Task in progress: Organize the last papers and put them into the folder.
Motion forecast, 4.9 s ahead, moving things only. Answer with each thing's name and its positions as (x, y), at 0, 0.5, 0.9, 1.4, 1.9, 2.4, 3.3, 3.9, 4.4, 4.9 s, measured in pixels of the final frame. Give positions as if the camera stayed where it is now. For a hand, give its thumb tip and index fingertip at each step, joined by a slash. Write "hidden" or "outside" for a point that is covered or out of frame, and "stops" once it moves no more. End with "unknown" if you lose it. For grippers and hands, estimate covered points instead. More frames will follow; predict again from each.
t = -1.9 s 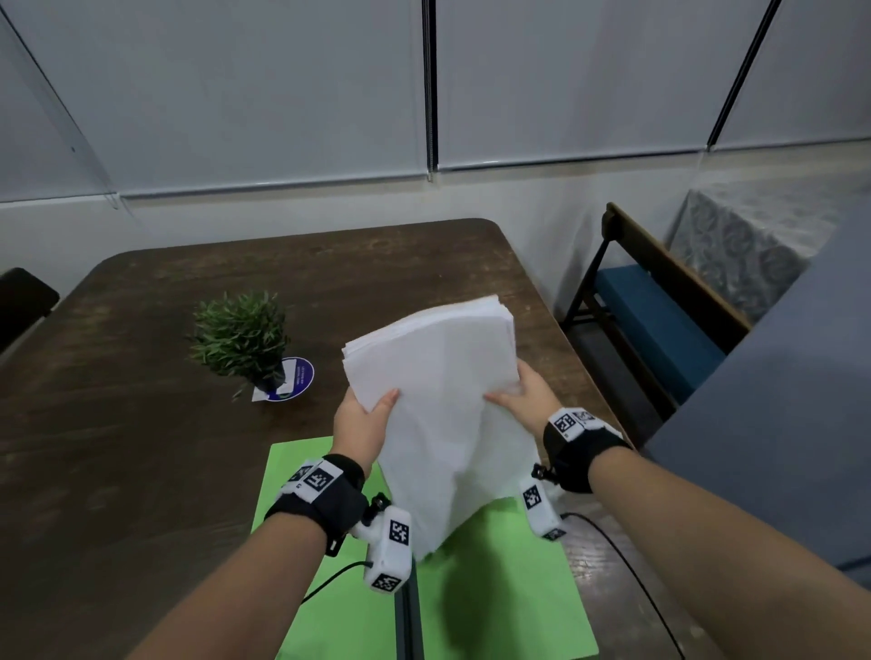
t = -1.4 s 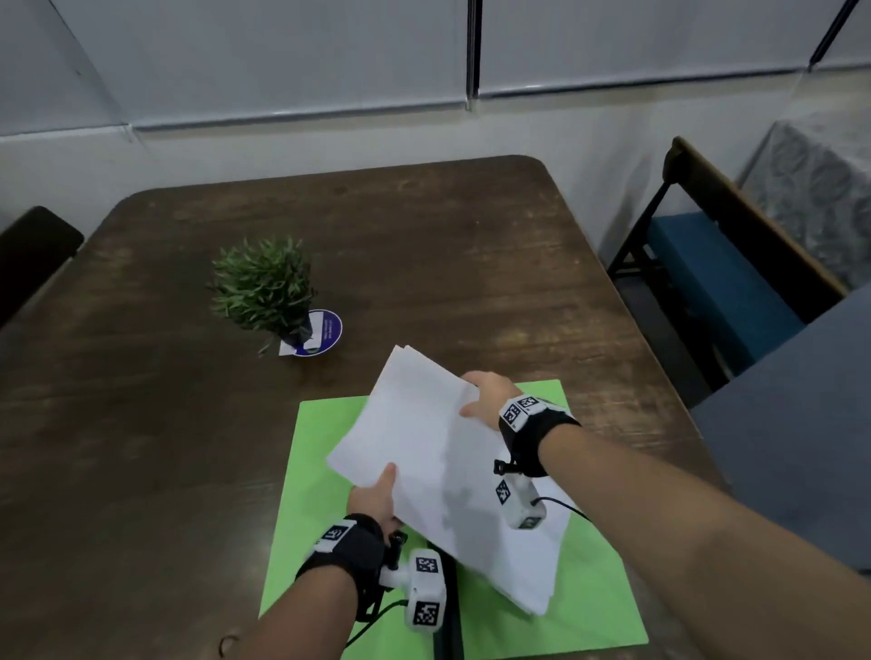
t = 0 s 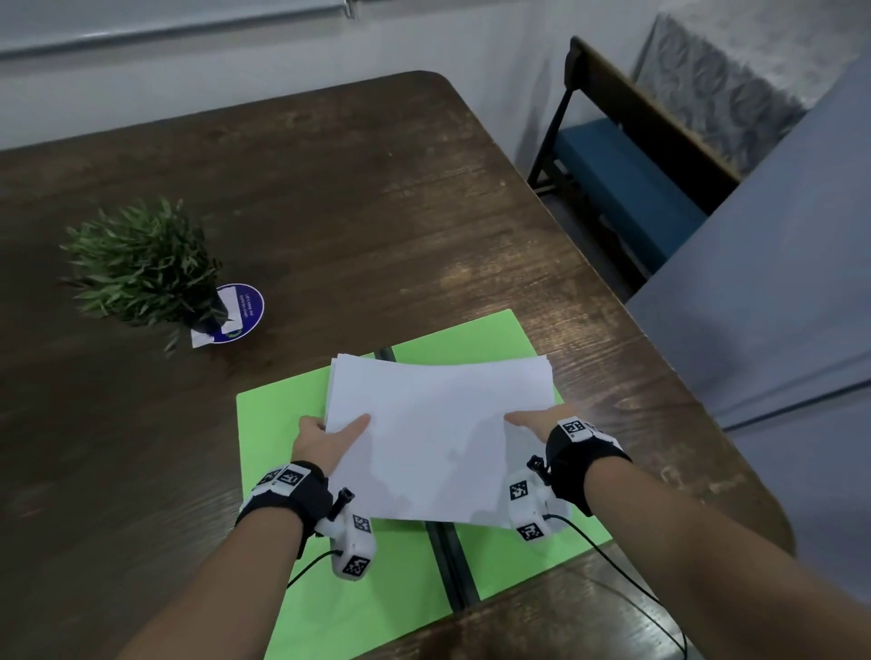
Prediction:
stack of white papers: (440, 440) (449, 456) (450, 456) (436, 413) (427, 374) (430, 384) (420, 367) (434, 340) (439, 360) (436, 360)
left hand: (366, 420)/(331, 430) (374, 442)/(349, 448) (371, 440)/(341, 451) (362, 443)/(327, 437) (347, 424)/(321, 405) (354, 433)/(322, 408) (340, 371)/(297, 340) (346, 332)/(311, 317) (360, 385)/(307, 355) (348, 394)/(333, 380)
right hand: (498, 421)/(546, 422) (518, 424)/(542, 424) (514, 427)/(527, 416) (521, 398)/(518, 369) (515, 375)/(520, 345) (512, 373)/(524, 341) (503, 341)/(517, 311) (522, 312)/(541, 291) (518, 350)/(543, 316) (517, 359)/(532, 337)

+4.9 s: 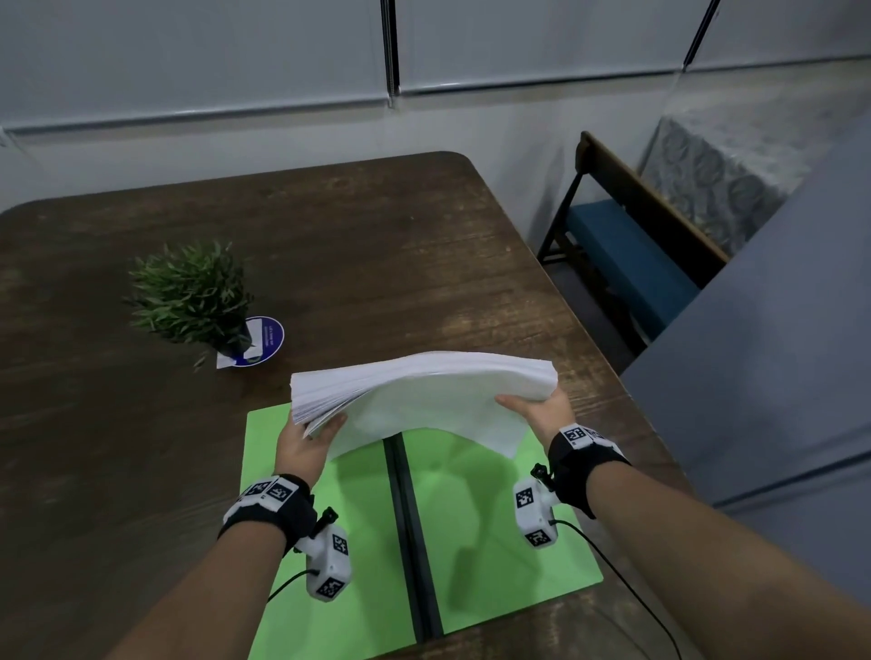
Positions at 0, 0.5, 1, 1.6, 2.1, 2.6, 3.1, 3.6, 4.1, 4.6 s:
stack of white papers: (425, 395) (428, 447) (441, 488) (435, 499) (439, 500) (440, 461) (493, 379) (501, 394) stops
left hand: (343, 417)/(333, 404) (348, 419)/(340, 417) (333, 463)/(298, 480) (390, 501)/(380, 530) (402, 514)/(387, 532) (401, 462)/(388, 441) (447, 382)/(430, 347) (481, 395)/(430, 345) (455, 351)/(417, 324) (432, 298)/(431, 335)
right hand: (498, 400)/(513, 382) (501, 422)/(512, 406) (506, 480)/(519, 476) (461, 442)/(485, 401) (440, 453)/(464, 437) (465, 421)/(488, 407) (529, 401)/(536, 379) (536, 405)/(548, 370) (543, 375)/(564, 347) (596, 297)/(572, 330)

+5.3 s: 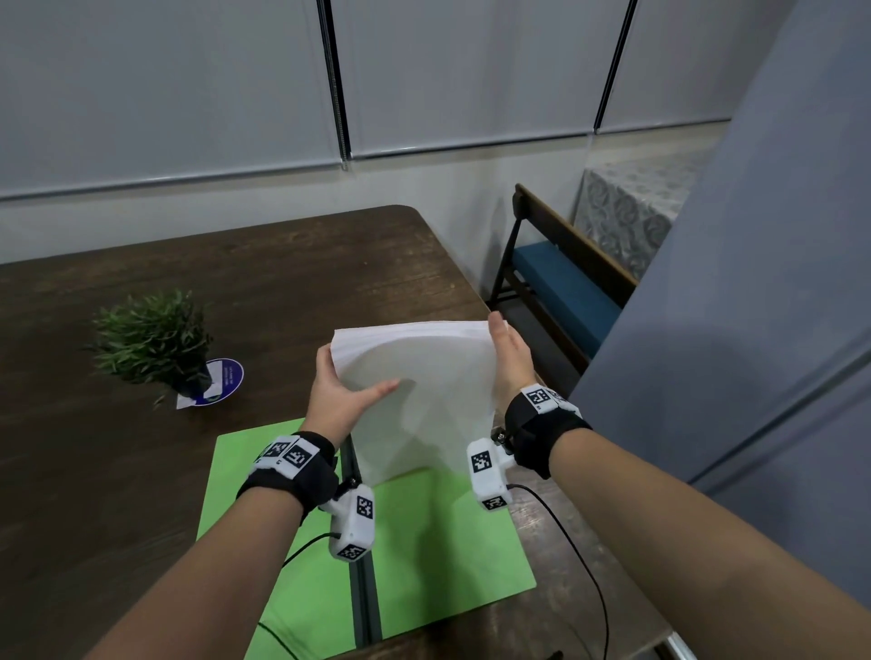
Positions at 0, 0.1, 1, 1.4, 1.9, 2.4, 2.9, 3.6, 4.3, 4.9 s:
stack of white papers: (418, 397) (420, 397) (423, 446) (430, 488) (425, 489) (427, 492) (419, 371) (415, 389) (413, 387) (434, 481)
left hand: (395, 382)/(354, 348) (379, 382)/(348, 353) (368, 417)/(366, 410) (378, 463)/(371, 471) (376, 467)/(370, 473) (377, 474)/(367, 487) (383, 386)/(356, 371) (386, 419)/(359, 404) (379, 420)/(358, 406) (404, 483)/(373, 497)
right hand: (490, 314)/(481, 326) (468, 331)/(483, 322) (452, 401)/(455, 391) (448, 439)/(465, 443) (448, 456)/(471, 449) (450, 464)/(460, 455) (448, 384)/(459, 363) (442, 406)/(454, 388) (438, 401)/(452, 387) (453, 462)/(464, 460)

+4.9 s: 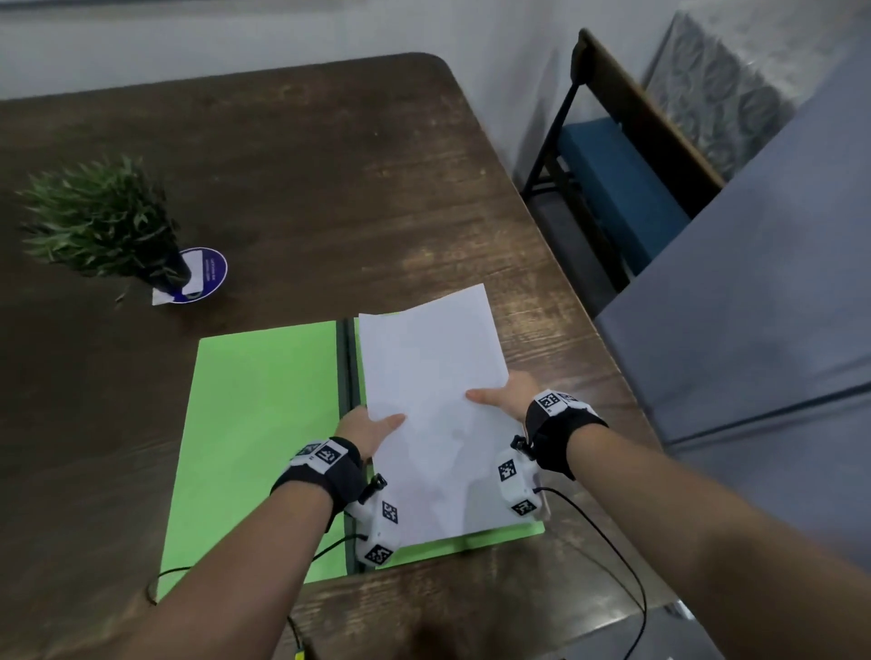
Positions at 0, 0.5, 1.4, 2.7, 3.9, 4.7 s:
stack of white papers: (441, 412) (436, 406) (431, 407) (420, 413) (420, 413) hidden
green folder with black spine: (352, 440) (352, 440) (352, 440) (348, 439) (90, 496) (236, 444)
left hand: (406, 412)/(373, 418) (395, 405)/(356, 404) (381, 387)/(350, 389) (194, 425)/(159, 477) outside/(53, 407) (207, 485)/(147, 444)
right hand: (464, 396)/(478, 391) (454, 385)/(478, 379) (453, 384)/(495, 379) (443, 370)/(489, 395) (257, 384)/(290, 421) (279, 387)/(282, 416)

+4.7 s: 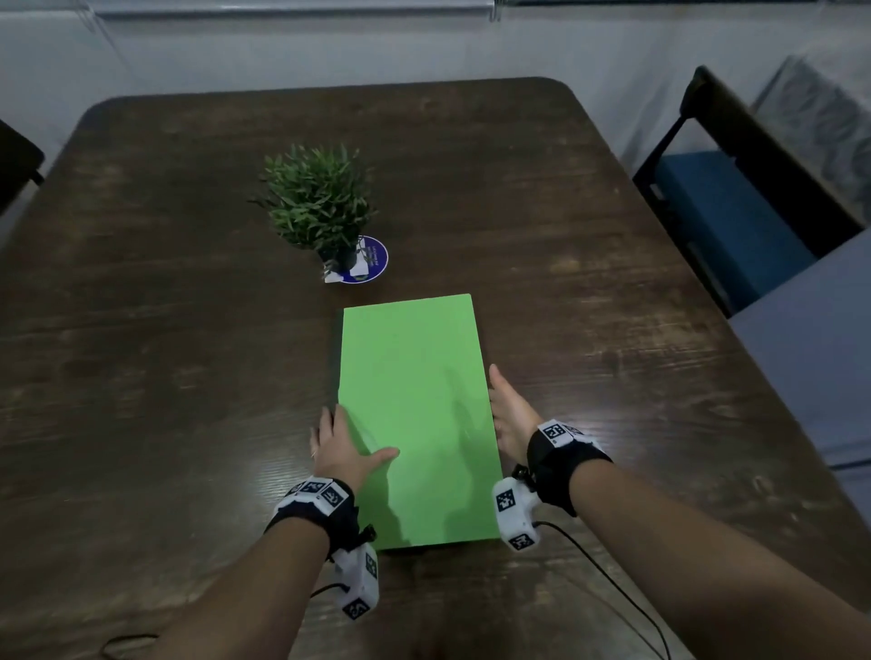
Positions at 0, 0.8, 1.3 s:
right hand: (485, 364)/(464, 393) (436, 443)/(462, 373) (430, 448)/(455, 388)

